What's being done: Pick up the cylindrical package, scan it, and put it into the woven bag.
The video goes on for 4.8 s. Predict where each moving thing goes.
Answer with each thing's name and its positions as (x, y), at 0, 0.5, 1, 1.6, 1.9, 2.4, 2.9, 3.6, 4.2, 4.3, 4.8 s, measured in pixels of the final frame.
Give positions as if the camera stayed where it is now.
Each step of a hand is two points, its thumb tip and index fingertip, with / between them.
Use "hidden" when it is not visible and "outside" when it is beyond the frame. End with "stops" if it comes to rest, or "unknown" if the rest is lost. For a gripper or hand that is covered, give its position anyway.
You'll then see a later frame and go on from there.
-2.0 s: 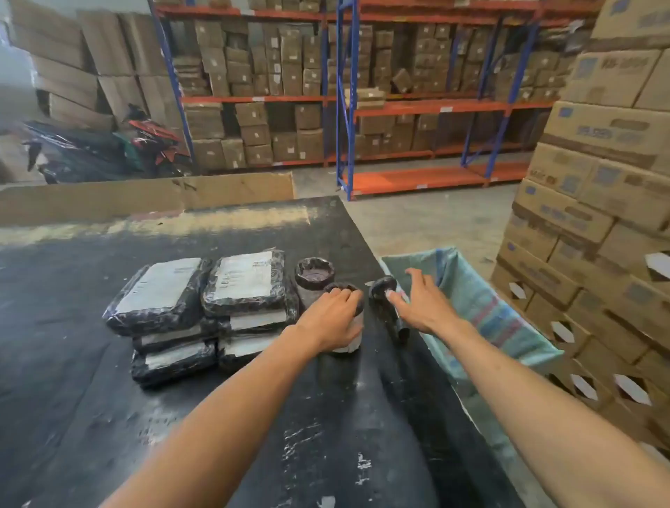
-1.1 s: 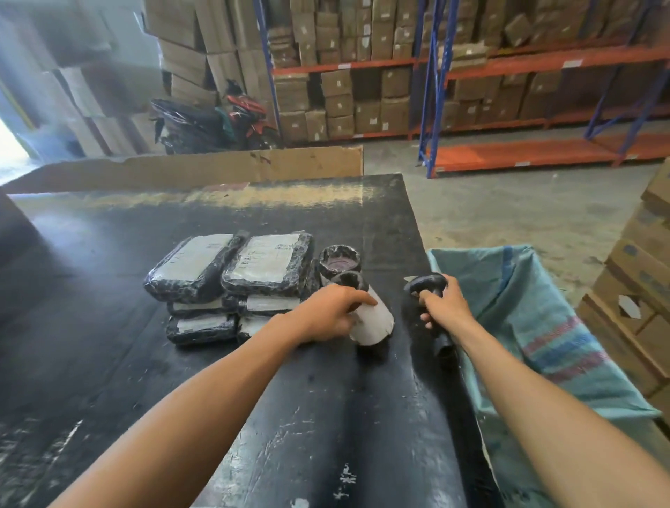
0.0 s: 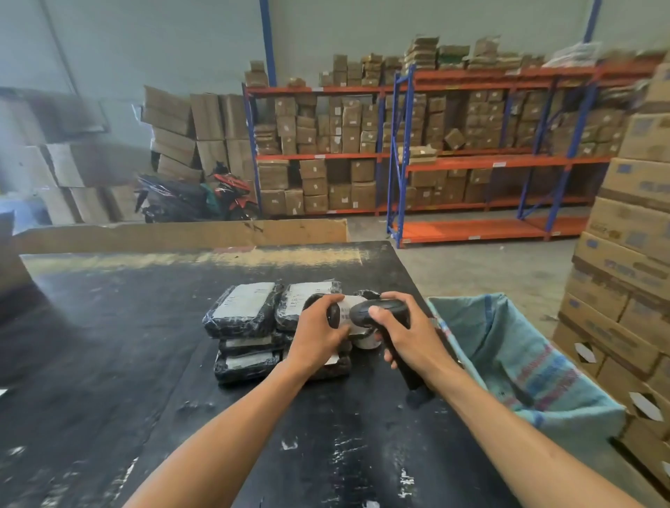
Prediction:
black-wrapped cylindrical package with white label: (343, 313) (336, 310) (353, 308) (333, 302) (341, 322) (408, 314) (494, 323) (465, 376) (440, 379) stops
black handheld barcode scanner: (397, 345) (386, 333) (407, 333) (395, 404) (387, 422) (417, 416) stops
left hand: (347, 326)/(341, 297) (346, 325)/(340, 297) (355, 323)/(351, 296) (336, 315)/(330, 286) (335, 335)/(335, 303) (392, 323)/(404, 296) (475, 300)/(464, 284) (451, 330)/(440, 313) (448, 332)/(436, 317) stops
right hand: (371, 307)/(379, 296) (363, 296)/(372, 285) (383, 291)/(393, 281) (373, 376)/(390, 361) (367, 393)/(384, 377) (415, 340)/(438, 292) (488, 332)/(493, 304) (461, 366)/(464, 364) (440, 374)/(441, 371) stops

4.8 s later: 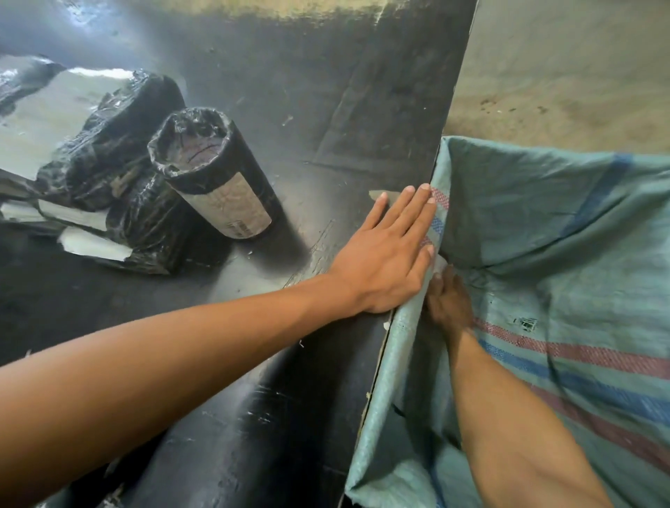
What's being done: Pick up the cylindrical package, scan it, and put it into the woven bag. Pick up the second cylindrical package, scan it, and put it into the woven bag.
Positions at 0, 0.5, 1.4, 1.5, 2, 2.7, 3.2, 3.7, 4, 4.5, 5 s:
black-wrapped cylindrical package with white label: (216, 176) (216, 176) (216, 176) (216, 176) (197, 204) (41, 90) (12, 92) outside outside outside (168, 255)
black handheld barcode scanner: (115, 468) (115, 468) (115, 468) (115, 468) (93, 439) outside outside outside (2, 413) (146, 388) (145, 371)
left hand: (427, 244)/(428, 197) (428, 244)/(429, 195) (202, 214)/(211, 168) (195, 210)/(225, 162) (148, 247)/(186, 228) outside outside outside outside outside (51, 286)/(65, 213)
right hand: (437, 270)/(446, 265) (482, 298)/(498, 285) (145, 330)/(241, 291) (81, 352)/(204, 305) (78, 391)/(133, 342) outside unknown

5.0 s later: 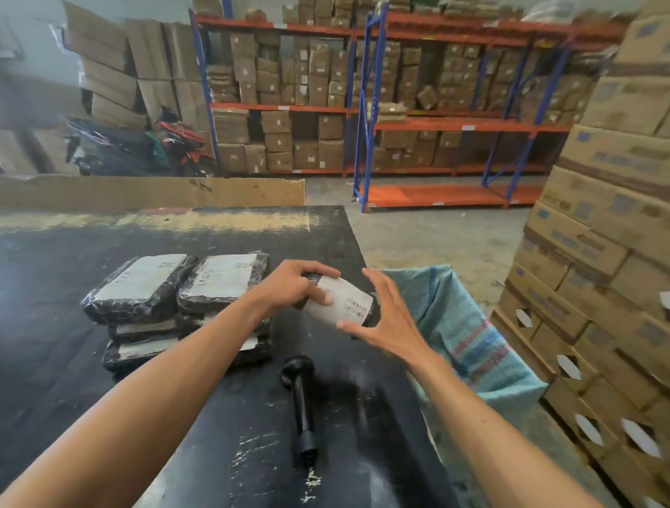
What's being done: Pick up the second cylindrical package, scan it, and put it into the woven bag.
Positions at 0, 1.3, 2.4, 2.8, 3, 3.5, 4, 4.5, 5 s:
black-wrapped cylindrical package with white label: (338, 301) (399, 365) (387, 353) (386, 350) (396, 347) (413, 352) (424, 351) stops
left hand: (331, 302)/(339, 277) (389, 306)/(381, 292) stops
right hand: (337, 323)/(362, 269) (396, 364)/(403, 373) (379, 359)/(396, 358) (381, 352)/(385, 361) (396, 354)/(406, 354) (417, 362)/(422, 351) (424, 358)/(433, 352) (414, 370)/(413, 354) (414, 367)/(413, 354)

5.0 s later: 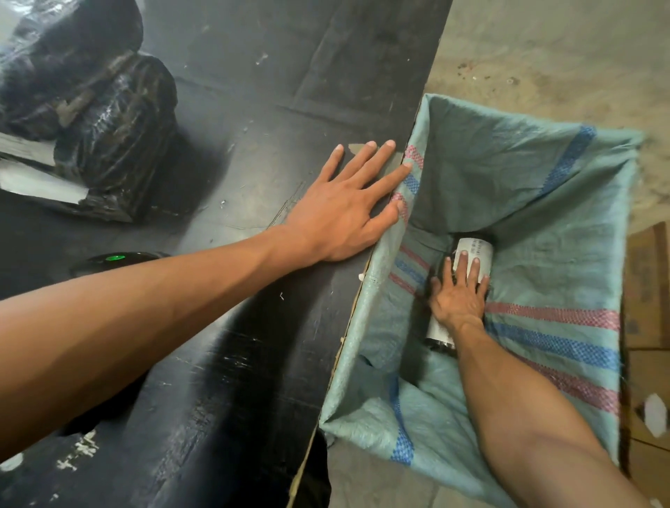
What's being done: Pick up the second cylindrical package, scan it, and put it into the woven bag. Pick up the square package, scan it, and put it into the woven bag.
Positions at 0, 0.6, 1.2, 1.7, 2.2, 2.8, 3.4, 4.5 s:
black handheld barcode scanner: (113, 325) (113, 325) (113, 325) (113, 325) (105, 326) outside outside outside
black-wrapped square package with white label: (54, 61) (54, 61) (54, 61) (61, 42) (76, 64) (75, 90) (4, 129) outside
left hand: (397, 202)/(405, 161) (395, 202)/(404, 162) (129, 53)/(163, 30) outside outside outside outside outside
right hand: (436, 279)/(450, 258) (461, 274)/(483, 255) (236, 120)/(294, 137) (24, 200)/(157, 185) (67, 288)/(113, 264) outside outside outside

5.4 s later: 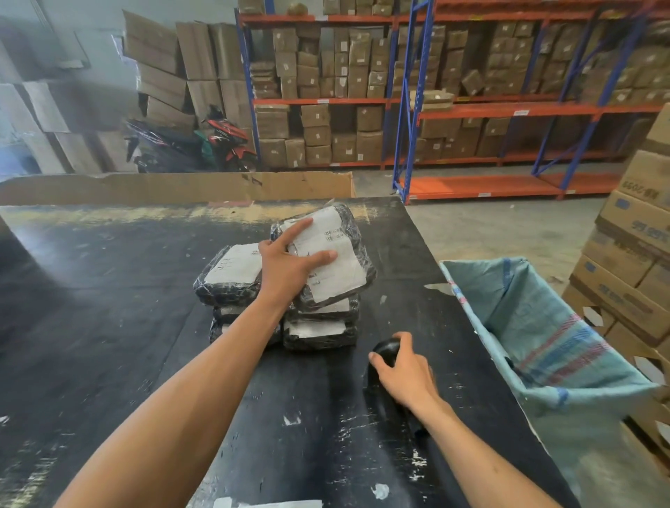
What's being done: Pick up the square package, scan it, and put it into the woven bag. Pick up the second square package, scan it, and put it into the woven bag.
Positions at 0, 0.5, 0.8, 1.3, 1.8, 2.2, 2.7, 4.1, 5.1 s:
black handheld barcode scanner: (398, 380) (396, 377) (396, 377) (396, 377) (396, 377) (396, 377) (396, 377) (396, 377) (407, 390)
black-wrapped square package with white label: (323, 257) (394, 279) (469, 291) (519, 305) (470, 339) (454, 350) (452, 359) (476, 346) hidden
left hand: (338, 256)/(315, 223) (410, 283)/(393, 247) (473, 283)/(462, 261) (473, 291)/(451, 281) (469, 298)/(457, 284) (465, 299)/(456, 282) (464, 301)/(457, 282) (469, 300)/(454, 286) (334, 288)/(303, 279)
right hand: (373, 351)/(393, 338) (432, 299)/(461, 262) (473, 303)/(488, 263) (526, 312)/(531, 287) (472, 340)/(475, 322) (455, 352)/(459, 335) (460, 367)/(455, 353) (498, 341)/(496, 324) (368, 350)/(383, 339)

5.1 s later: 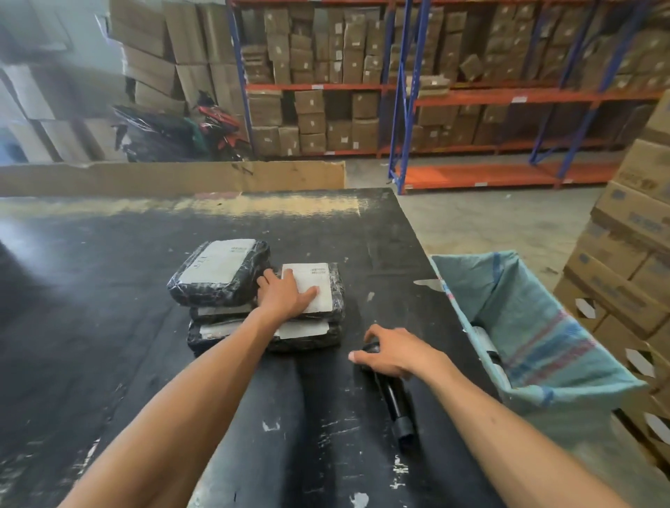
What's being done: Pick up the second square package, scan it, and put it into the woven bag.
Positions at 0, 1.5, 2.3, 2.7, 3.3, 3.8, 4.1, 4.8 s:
black handheld barcode scanner: (390, 393) (418, 326) (371, 285) (379, 285) (388, 308) (379, 390) (382, 396) (393, 382)
black-wrapped square package with white label: (304, 291) (332, 306) (300, 266) (306, 273) (299, 268) (300, 275) (332, 278) (480, 294)
left hand: (316, 287)/(285, 277) (332, 305)/(333, 276) (312, 266)/(295, 236) (317, 274)/(302, 242) (307, 265)/(288, 240) (308, 272)/(288, 248) (344, 276)/(324, 251) (475, 265)/(476, 263)
right hand: (349, 353)/(367, 340) (397, 283)/(395, 303) (338, 240)/(359, 230) (345, 243)/(369, 228) (351, 261)/(376, 253) (350, 350)/(375, 339) (347, 356)/(376, 342) (497, 293)/(504, 259)

